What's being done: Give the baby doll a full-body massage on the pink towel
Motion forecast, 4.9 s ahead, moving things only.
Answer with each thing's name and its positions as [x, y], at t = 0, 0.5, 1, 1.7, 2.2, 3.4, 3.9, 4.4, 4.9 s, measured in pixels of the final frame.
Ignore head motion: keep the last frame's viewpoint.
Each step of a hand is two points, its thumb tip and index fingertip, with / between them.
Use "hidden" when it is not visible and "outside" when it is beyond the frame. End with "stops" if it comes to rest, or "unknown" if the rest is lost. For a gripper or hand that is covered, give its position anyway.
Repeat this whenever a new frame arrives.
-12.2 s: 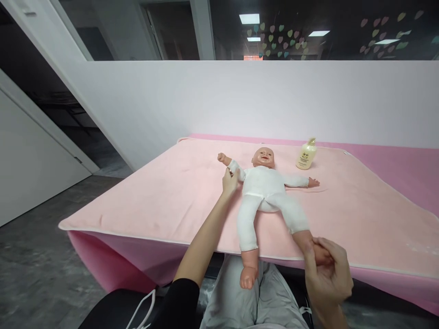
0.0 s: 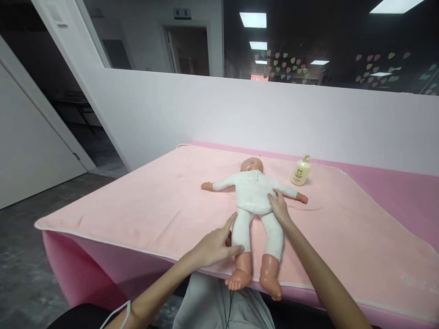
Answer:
left hand: [242, 247]/[238, 216] [244, 195]/[240, 192] [244, 189]/[243, 182] [250, 196]/[253, 191] [255, 202]/[257, 201] [256, 203]/[259, 203] [250, 191]/[254, 194] [255, 194]/[256, 193] [254, 195]/[256, 193]
right hand: [270, 193]/[272, 188] [267, 195]/[272, 190] [269, 198]/[276, 191] [269, 196]/[272, 191] [269, 197]/[274, 190] [263, 196]/[261, 198] [263, 207]/[260, 205] [261, 205]/[259, 202] [260, 192]/[260, 192]

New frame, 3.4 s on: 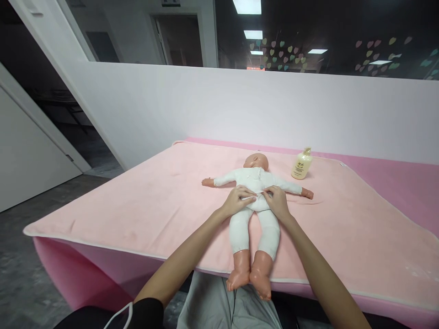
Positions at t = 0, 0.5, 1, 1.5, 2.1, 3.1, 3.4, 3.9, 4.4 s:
left hand: [257, 200]/[259, 199] [250, 188]/[254, 190] [255, 190]/[256, 189] [254, 191]/[256, 189] [252, 186]/[254, 184] [253, 182]/[253, 182] [253, 183]/[253, 183] [254, 175]/[256, 174] [252, 177]/[254, 176]
right hand: [263, 192]/[261, 194] [263, 204]/[260, 201] [262, 202]/[260, 199] [260, 188]/[260, 188] [262, 187]/[261, 189] [264, 184]/[261, 181] [263, 182]/[262, 183] [263, 181]/[262, 183] [262, 177]/[263, 178]

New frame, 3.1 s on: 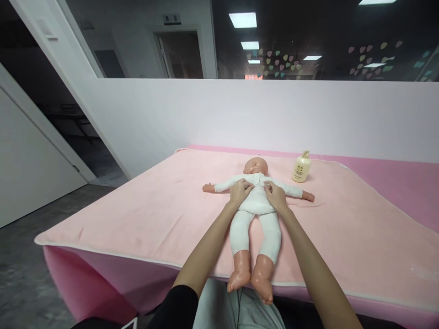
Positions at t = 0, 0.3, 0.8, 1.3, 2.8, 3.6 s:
left hand: [254, 186]/[254, 187] [253, 187]/[254, 187] [254, 180]/[256, 179] [252, 182]/[255, 180] [242, 190]/[246, 184] [242, 190]/[246, 184]
right hand: [264, 188]/[262, 185] [264, 186]/[263, 187] [264, 185]/[263, 187] [263, 182]/[264, 182] [276, 191]/[273, 187] [275, 190]/[273, 187]

